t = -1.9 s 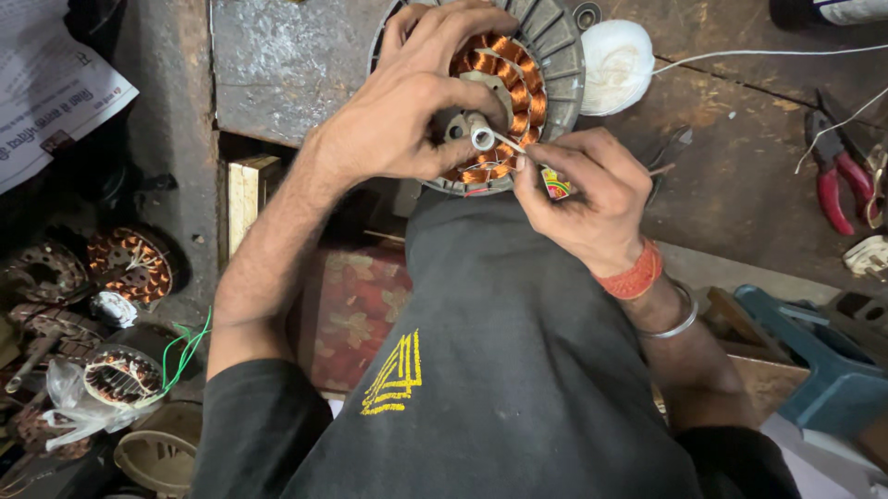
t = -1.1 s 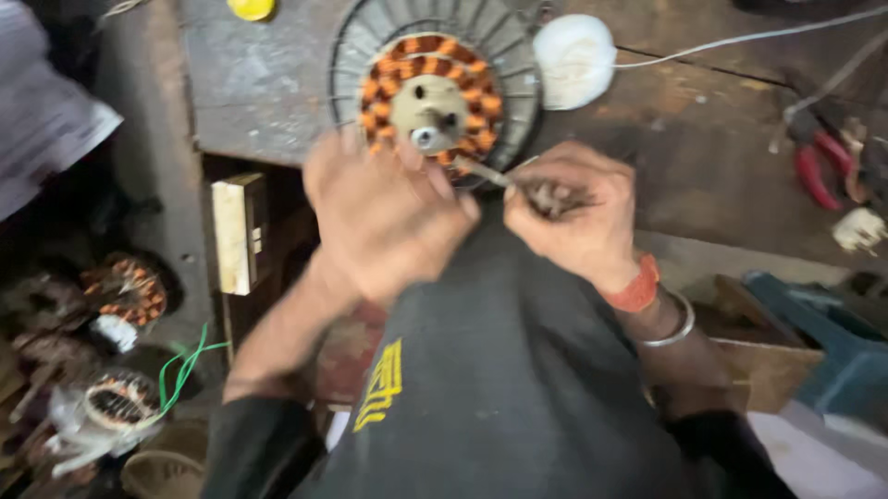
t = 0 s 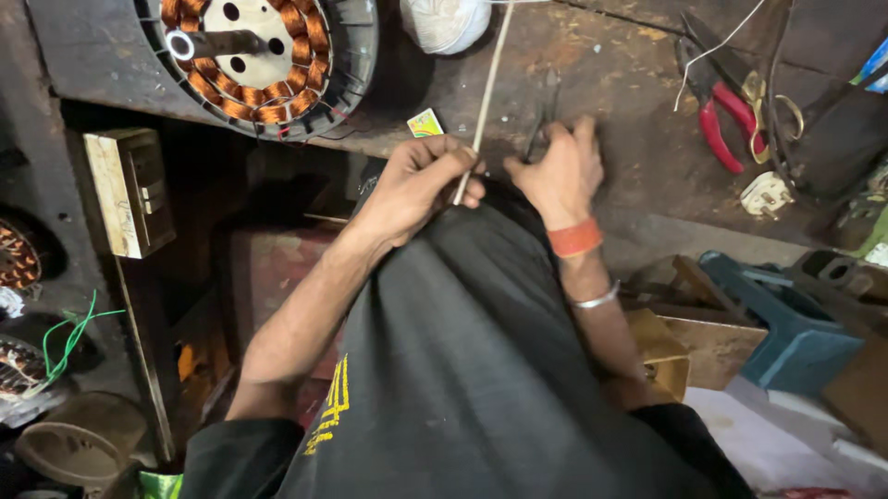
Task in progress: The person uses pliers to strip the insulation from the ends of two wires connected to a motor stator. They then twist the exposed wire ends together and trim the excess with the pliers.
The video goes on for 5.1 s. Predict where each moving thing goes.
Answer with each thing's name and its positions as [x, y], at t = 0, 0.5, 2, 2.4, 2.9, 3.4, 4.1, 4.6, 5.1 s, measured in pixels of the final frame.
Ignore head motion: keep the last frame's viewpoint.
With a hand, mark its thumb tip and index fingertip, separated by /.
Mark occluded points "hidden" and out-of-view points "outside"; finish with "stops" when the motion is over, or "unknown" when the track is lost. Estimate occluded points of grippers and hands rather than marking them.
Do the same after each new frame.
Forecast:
dark metal cutting pliers: [545, 114] [527, 179] [557, 126] [546, 133] [559, 114] [577, 111] [573, 98] [542, 136] [548, 138]
long white insulation sleeve: [487, 94] [592, 59] [510, 156] [496, 179] [503, 162] [517, 153] [522, 150] [502, 167] [506, 170]
short white sleeve pieces: hidden hidden [493, 146] [469, 154] [474, 135] [493, 133] [430, 151] [467, 157] [471, 167]
left hand: [463, 156]/[474, 166] [500, 145]/[493, 145] [493, 157]/[513, 140] [480, 169]/[482, 141] [483, 153]/[474, 111] [497, 155]/[490, 113] [497, 125]/[490, 94] [496, 170]/[503, 166] [498, 173]/[505, 164]
right hand: [511, 164]/[543, 143] [537, 228]/[512, 184] [521, 162]/[508, 166] [503, 178]/[489, 169] [504, 171]/[504, 158] [520, 164]/[532, 159] [530, 155]/[527, 150] [508, 171]/[513, 166] [520, 171]/[522, 157]

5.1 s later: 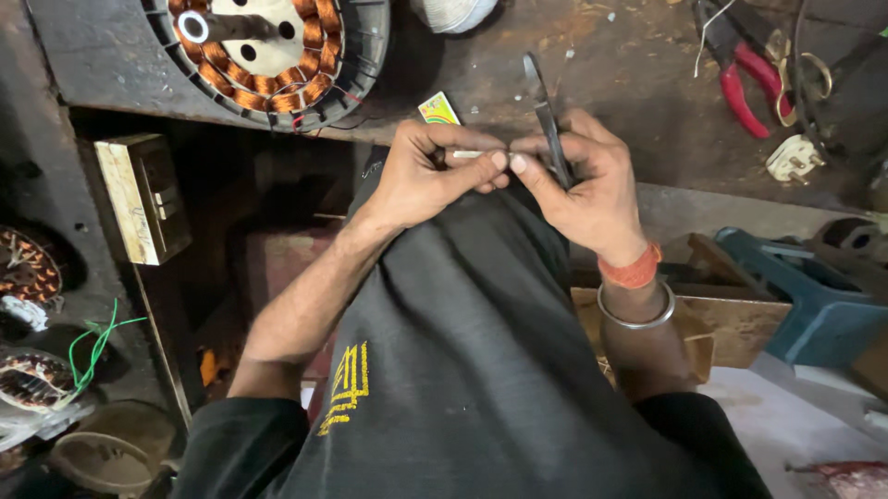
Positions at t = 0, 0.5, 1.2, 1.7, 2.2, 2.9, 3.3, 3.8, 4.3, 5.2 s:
dark metal cutting pliers: [547, 122] [571, 215] [537, 159] [557, 89] [569, 44] stops
long white insulation sleeve: [505, 157] [599, 100] [578, 97] [563, 1] stops
short white sleeve pieces: [468, 154] [467, 125] [470, 122] [467, 106] [421, 160] [292, 138] [398, 197] [438, 215] [370, 127] [427, 208]
red and black lead wires: [308, 125] [308, 125] [308, 125] [308, 125] [308, 125] [344, 103] [396, 150] [437, 148] [432, 168] [402, 148]
left hand: [496, 160]/[503, 150] [500, 129]/[507, 112] [507, 127]/[513, 109] [477, 103]/[485, 109] [436, 165]/[429, 163] [302, 151]/[314, 139] [432, 182]/[424, 164] [474, 186]/[470, 173] [387, 98]/[395, 63] [471, 192]/[475, 188]
right hand: [518, 157]/[520, 143] [554, 258]/[532, 201] [536, 206]/[509, 193] [556, 124]/[565, 107] [464, 171]/[452, 150] [400, 116]/[408, 92] [479, 185]/[473, 175] [503, 179]/[492, 158] [489, 179]/[479, 153] [499, 181]/[483, 174]

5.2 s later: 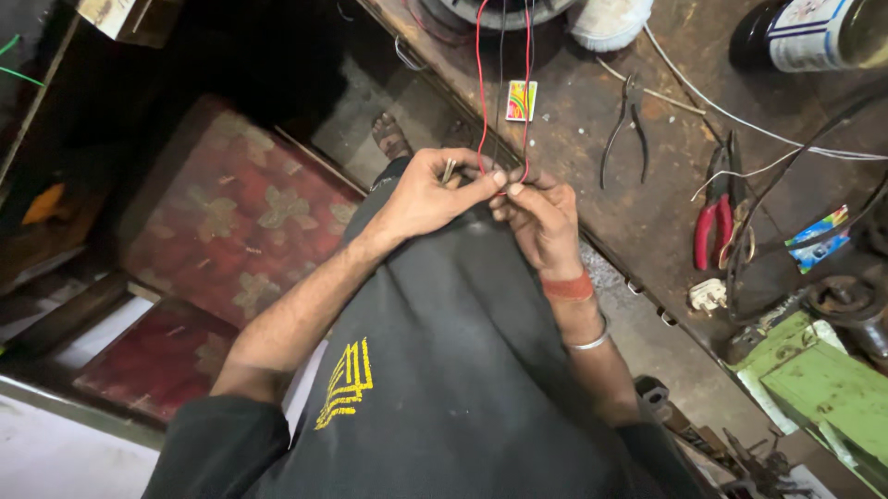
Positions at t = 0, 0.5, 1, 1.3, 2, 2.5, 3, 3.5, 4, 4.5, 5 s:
dark metal cutting pliers: [627, 122] [627, 122] [627, 122] [615, 123] [518, 217] [516, 212] [516, 214] [514, 225] [516, 211] [551, 212] [549, 172]
long white insulation sleeve: [651, 91] [651, 91] [651, 91] [651, 91] [651, 91] [651, 91] [651, 91] [651, 91] [651, 91] [651, 91] [611, 90]
short white sleeve pieces: [448, 171] [457, 177] [459, 176] [458, 172] [457, 169] [456, 168] [458, 166] [457, 162] [459, 162] [414, 142] hidden
red and black lead wires: [505, 100] [506, 103] [507, 105] [507, 105] [500, 101] [504, 100] [506, 103] [504, 102] [497, 101] outside outside
left hand: [496, 182]/[496, 182] [500, 186]/[498, 185] [499, 185]/[497, 185] [497, 180]/[498, 183] [497, 178]/[493, 183] [497, 179]/[494, 181] [496, 177]/[495, 179] [499, 176]/[495, 178] [500, 178]/[496, 184] [452, 149]/[432, 127] [406, 133]/[418, 162]
right hand: [516, 190]/[505, 177] [525, 191]/[526, 172] [611, 158]/[633, 142] [596, 178]/[621, 153] [528, 249]/[506, 207] [523, 247]/[501, 217] [523, 243]/[504, 222] [524, 248]/[511, 242] [522, 240]/[504, 214] [549, 228]/[558, 211] [601, 109]/[620, 98]

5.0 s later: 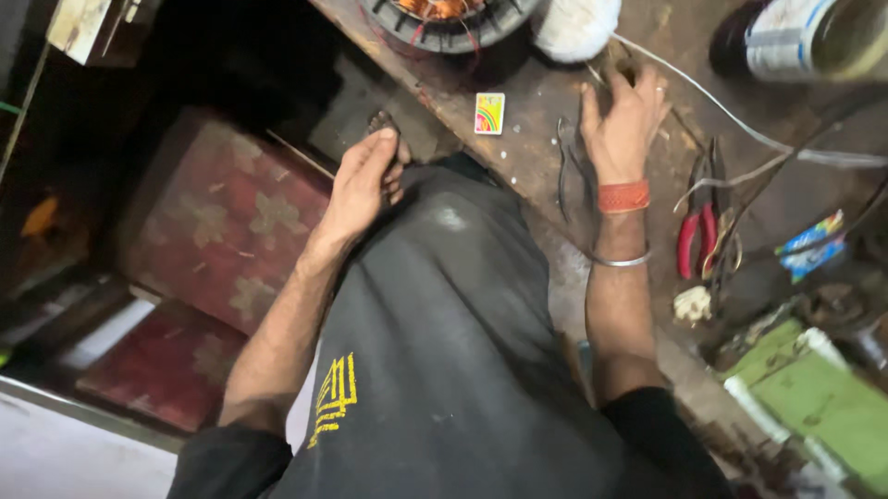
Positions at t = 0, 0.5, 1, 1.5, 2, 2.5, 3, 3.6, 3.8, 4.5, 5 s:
dark metal cutting pliers: [570, 164] [570, 164] [570, 164] [570, 164] [570, 164] [570, 164] [570, 164] [475, 151] [474, 151] [442, 191] [480, 157]
long white insulation sleeve: [599, 76] outside hidden hidden outside outside hidden hidden hidden outside outside
short white sleeve pieces: hidden hidden hidden hidden hidden hidden hidden [441, 56] [442, 54] [403, 58] [393, 27]
left hand: [388, 138]/[403, 165] [371, 16]/outside outside outside [284, 3]/outside [432, 163]/[436, 147] [448, 13]/[457, 38] [468, 71]/[473, 59] [466, 71]/[470, 56] [411, 117]/[452, 121] [442, 73]/[472, 85]
right hand: [593, 95]/[613, 81] [495, 106]/[498, 91] outside outside [359, 44]/[368, 44] [511, 190]/[494, 189] [483, 170]/[529, 145] [459, 180]/[463, 120] [464, 174]/[451, 151] [449, 202]/[426, 209] [440, 121]/[451, 113]

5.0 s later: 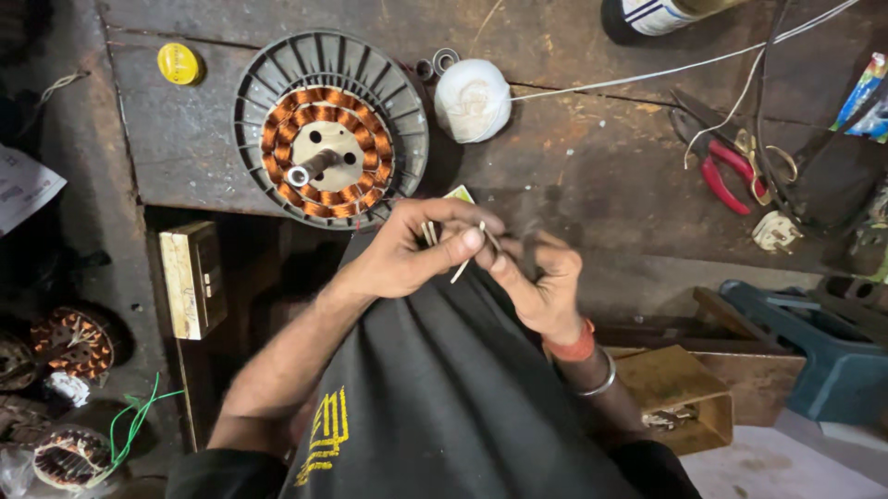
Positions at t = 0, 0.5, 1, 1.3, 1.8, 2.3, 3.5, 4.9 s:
dark metal cutting pliers: [534, 249] [503, 224] [488, 222] [497, 199] [509, 197] [594, 248] [577, 157] [456, 174]
long white insulation sleeve: [468, 255] [486, 249] [477, 255] [477, 243] [474, 239] [550, 185] [504, 180] hidden
short white sleeve pieces: [429, 233] [403, 229] [402, 234] [391, 216] [404, 226] [463, 192] [457, 209] [289, 228]
left hand: [477, 240]/[500, 227] [466, 224]/[469, 194] [465, 231]/[462, 201] [458, 204]/[453, 184] [464, 239]/[465, 221] [525, 170]/[529, 186] [516, 192]/[515, 194] [320, 243]/[323, 225]
right hand: [491, 251]/[493, 238] [483, 241]/[482, 249] [478, 246]/[474, 250] [484, 234]/[471, 237] [478, 239]/[475, 234] [571, 256]/[566, 207] [570, 178]/[587, 160] [353, 171]/[355, 153]

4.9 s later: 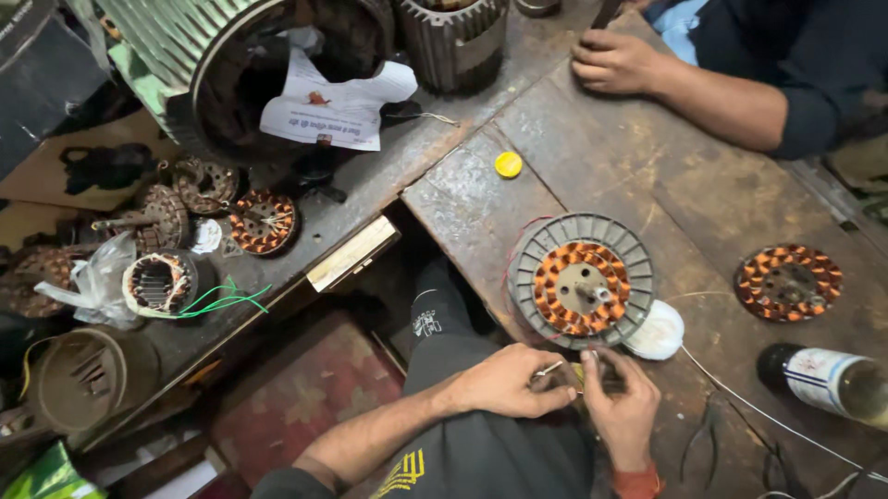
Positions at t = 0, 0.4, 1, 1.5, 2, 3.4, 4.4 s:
long white insulation sleeve: hidden hidden [603, 361] [634, 395] [688, 387] outside [681, 491]
short white sleeve pieces: [548, 369] [560, 370] [542, 370] [563, 391] [557, 364] [582, 425] [596, 429]
red and black lead wires: [552, 338] [585, 351] [576, 344] [596, 370] [584, 390] [597, 416] [591, 406]
left hand: [570, 400]/[569, 387] [579, 388]/[572, 375] [584, 388]/[582, 372] [599, 410]/[590, 420] [586, 371]/[568, 396] [632, 462]/[613, 477] [647, 451]/[643, 458]
right hand: [590, 362]/[598, 352] [580, 367]/[577, 358] [590, 358]/[582, 350] [620, 404]/[618, 400] [671, 372]/[686, 366] [692, 491]/[686, 497] [655, 475]/[676, 479]

